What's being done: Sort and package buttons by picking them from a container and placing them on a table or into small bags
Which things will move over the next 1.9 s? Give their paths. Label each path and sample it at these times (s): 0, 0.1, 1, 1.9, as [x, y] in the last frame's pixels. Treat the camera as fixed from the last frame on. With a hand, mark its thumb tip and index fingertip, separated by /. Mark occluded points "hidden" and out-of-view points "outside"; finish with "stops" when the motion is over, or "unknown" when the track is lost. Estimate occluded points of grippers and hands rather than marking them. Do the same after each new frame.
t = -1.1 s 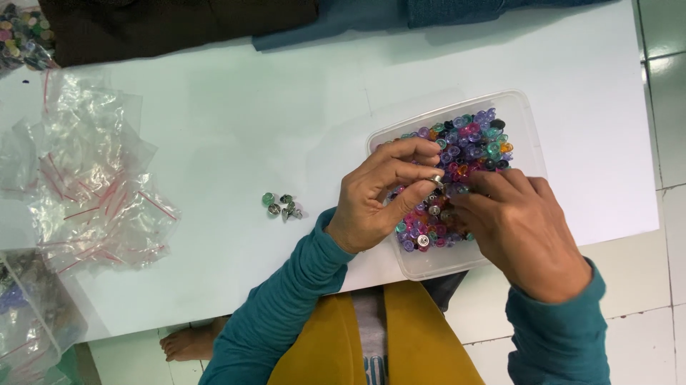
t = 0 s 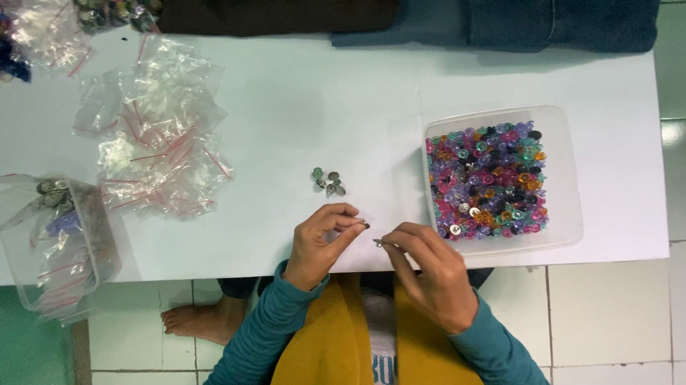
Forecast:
green metal-backed button: [366, 226] [343, 227] [332, 196] [332, 196]
black metal-backed button: [378, 243] [361, 237] [344, 198] [344, 198]
left hand: [363, 227]/[361, 220] [338, 231]/[337, 227] [464, 181]/[463, 177] [450, 160]/[450, 168]
right hand: [385, 245]/[380, 239] [369, 242]/[366, 234] [494, 181]/[494, 174] [499, 176]/[490, 170]

